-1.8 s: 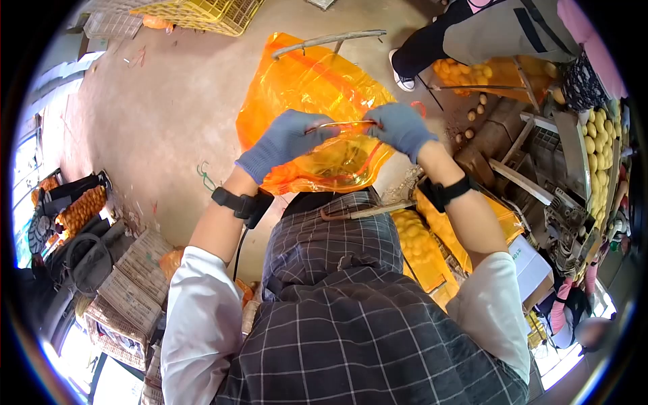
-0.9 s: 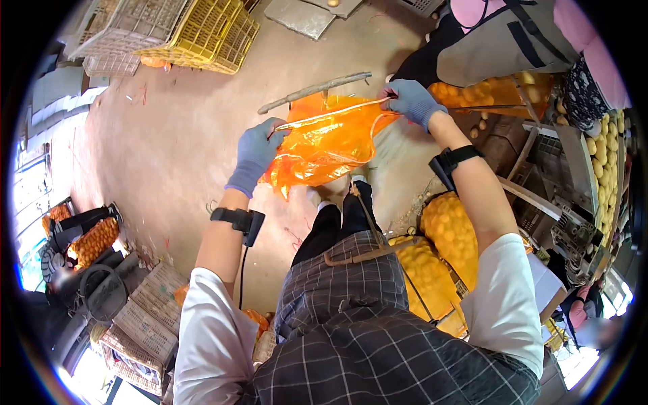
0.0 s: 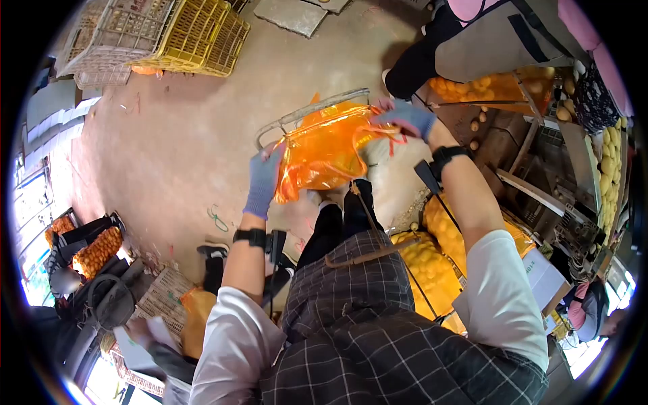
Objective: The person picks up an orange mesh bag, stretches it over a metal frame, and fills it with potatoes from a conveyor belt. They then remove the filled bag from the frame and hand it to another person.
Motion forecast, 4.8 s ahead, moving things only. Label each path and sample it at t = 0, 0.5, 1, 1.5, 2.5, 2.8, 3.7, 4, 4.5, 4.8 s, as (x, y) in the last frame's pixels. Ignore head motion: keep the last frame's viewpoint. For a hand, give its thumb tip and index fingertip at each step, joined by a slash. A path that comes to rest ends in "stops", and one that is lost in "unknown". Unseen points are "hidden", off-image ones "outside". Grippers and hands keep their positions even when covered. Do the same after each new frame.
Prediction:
orange mesh bag: (324, 147) (346, 166) (359, 177) (363, 182) (349, 135) (334, 49) (316, 26) stops
metal bag frame: (342, 182) (342, 182) (342, 182) (342, 182) (345, 148) (321, 58) (317, 33) stops
left hand: (284, 147)/(286, 142) (312, 220)/(311, 218) (334, 233)/(330, 238) (339, 238)/(333, 242) (236, 296)/(235, 293) (184, 247)/(185, 241) (309, 126)/(322, 133) (325, 90)/(332, 91) (314, 68)/(324, 71) (308, 69)/(319, 74)
right hand: (376, 124)/(369, 116) (402, 188)/(408, 173) (416, 209)/(417, 201) (418, 214)/(417, 211) (365, 227)/(368, 211) (332, 137)/(342, 121) (445, 259)/(441, 257) (469, 258)/(464, 256) (473, 255)/(469, 255) (467, 249)/(461, 250)

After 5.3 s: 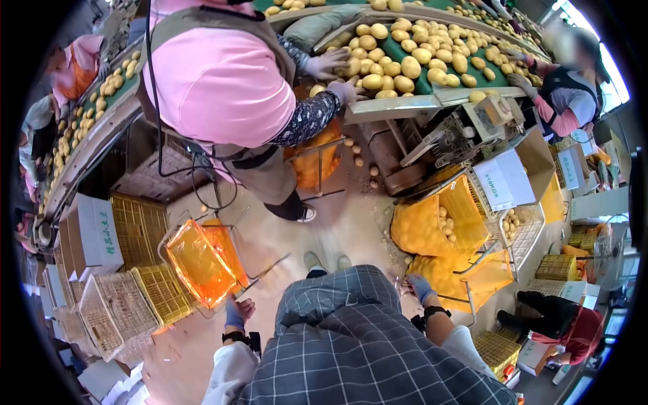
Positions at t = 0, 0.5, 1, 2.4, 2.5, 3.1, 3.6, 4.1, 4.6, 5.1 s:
orange mesh bag of potatoes: (316, 152) (316, 152) (316, 152) (316, 152) (316, 152) (316, 152) (316, 152) (303, 135) (332, 218) (374, 302)
metal bag frame: (319, 165) (319, 165) (319, 165) (319, 165) (319, 165) (319, 165) (306, 139) (306, 139) (333, 224) (365, 302)
left hand: (228, 292)/(243, 297) (232, 294)/(245, 297) (276, 285)/(280, 290) (287, 279)/(289, 283) (286, 278)/(288, 282) (293, 253)/(295, 251) (317, 143)/(317, 138) (292, 94)/(287, 94) (315, 192)/(301, 196) (364, 314)/(355, 317)
right hand: (407, 276)/(405, 278) (407, 264)/(408, 268) (417, 254)/(419, 258) (411, 256)/(414, 260) (411, 255)/(412, 260) (383, 215)/(380, 211) (315, 141)/(315, 146) (320, 152)/(320, 156) (360, 246)/(362, 255) (412, 325)/(419, 330)

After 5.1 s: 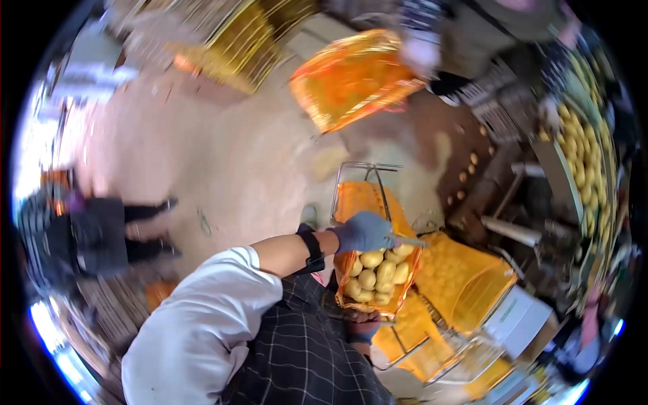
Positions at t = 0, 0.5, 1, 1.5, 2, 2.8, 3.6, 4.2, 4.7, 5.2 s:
orange mesh bag of potatoes: (375, 253) (300, 241) (249, 191) (257, 184) (171, 186) stops
metal bag frame: (373, 243) (311, 247) (260, 192) (268, 189) (292, 180) (292, 180) (284, 176) (328, 210) (315, 230) (287, 234)
left hand: (398, 246)/(381, 239) (254, 262)/(262, 264) (255, 254)/(258, 249) (300, 241)/(307, 247) (313, 256)/(311, 278) (317, 256)/(314, 273) (314, 258)/(317, 273) (250, 236)/(237, 236) (265, 340)/(263, 339) (272, 375)/(279, 373)
right hand: (372, 310)/(370, 320) (356, 262)/(357, 274) (256, 140)/(259, 122) (297, 141)/(311, 142) (329, 96)/(330, 95) (419, 290)/(420, 289) (275, 107)/(283, 101) (404, 225)/(408, 222) (400, 254)/(401, 250) (330, 222)/(339, 222)

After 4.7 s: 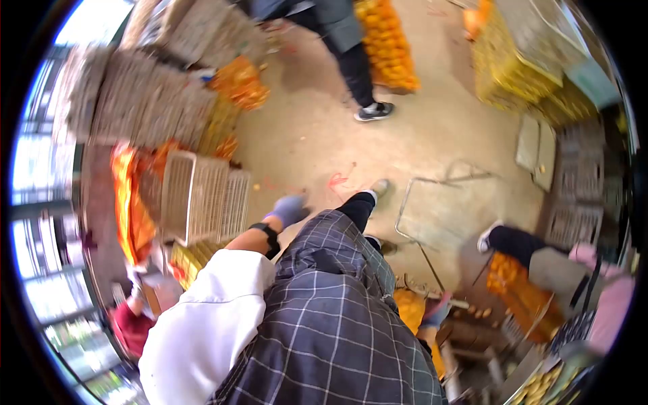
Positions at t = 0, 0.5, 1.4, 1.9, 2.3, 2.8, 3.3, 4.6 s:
metal bag frame: (430, 213) (495, 186) stops
orange mesh bag: hidden hidden hidden (114, 187) (142, 217) (97, 209) (153, 165) (432, 122)
left hand: (311, 210)/(306, 206) (248, 227)/(252, 233) (115, 182)/(118, 183) (120, 163)/(120, 165) (120, 265)/(121, 264) (100, 196)/(102, 192) (150, 152)/(157, 149) (418, 106)/(426, 113)
right hand: (448, 292)/(447, 291) (454, 226)/(449, 232) (269, 96)/(275, 100) (234, 113)/(237, 116) (216, 149)/(216, 150) (164, 147)/(168, 146) (261, 240)/(261, 239) (462, 285)/(454, 281)

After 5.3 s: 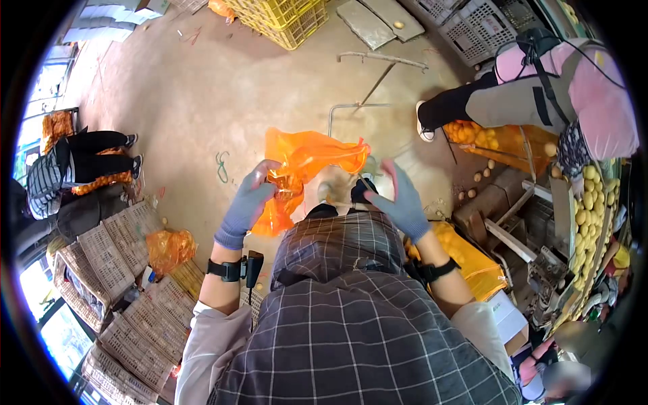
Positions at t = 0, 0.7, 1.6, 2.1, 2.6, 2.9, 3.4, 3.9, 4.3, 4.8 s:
orange mesh bag: (304, 167) (328, 129) (373, 115) (379, 100) (378, 100) (375, 112) (374, 127) (386, 133) (383, 133) (381, 124)
left hand: (275, 186)/(282, 171) (258, 133)/(267, 122) (342, 74)/(334, 82) (351, 59)/(347, 57) (346, 63)/(336, 67) (344, 94)/(336, 94) (332, 153)/(321, 142) (352, 164)/(343, 177) (353, 163)/(343, 167) (222, 230)/(222, 228)
right hand: (369, 196)/(378, 170) (385, 152)/(379, 141) (426, 104)/(421, 100) (433, 78)/(428, 72) (419, 77)/(414, 73) (422, 103)/(420, 97) (412, 160)/(417, 157) (428, 173)/(425, 179) (422, 171)/(418, 178) (397, 183)/(384, 181)

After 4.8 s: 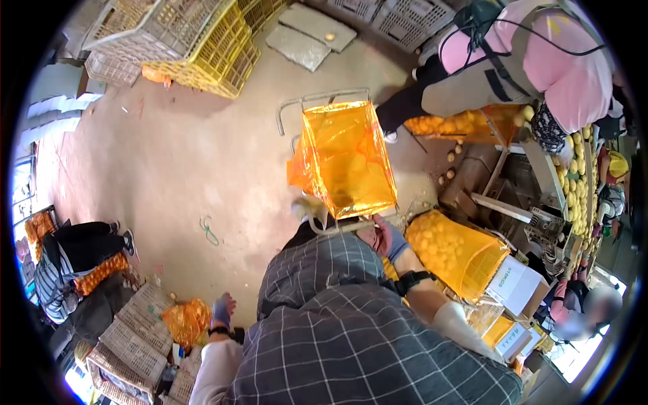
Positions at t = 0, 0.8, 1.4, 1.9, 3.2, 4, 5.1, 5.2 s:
metal bag frame: (339, 164) (329, 89) stops
orange mesh bag: (344, 159) (332, 90) stops
left hand: (233, 298)/(233, 297) (214, 275)/(217, 274) (335, 136)/(336, 150) (324, 108)/(331, 112) (307, 118)/(313, 127) (309, 118)/(317, 131) (316, 127)/(321, 141) (316, 129)/(322, 142)
right hand: (376, 214)/(364, 215) (357, 181)/(360, 193) (455, 245)/(450, 246) (461, 261)/(461, 267) (466, 269)/(465, 272) (458, 270)/(456, 274) (454, 270)/(453, 273) (452, 270)/(450, 272)

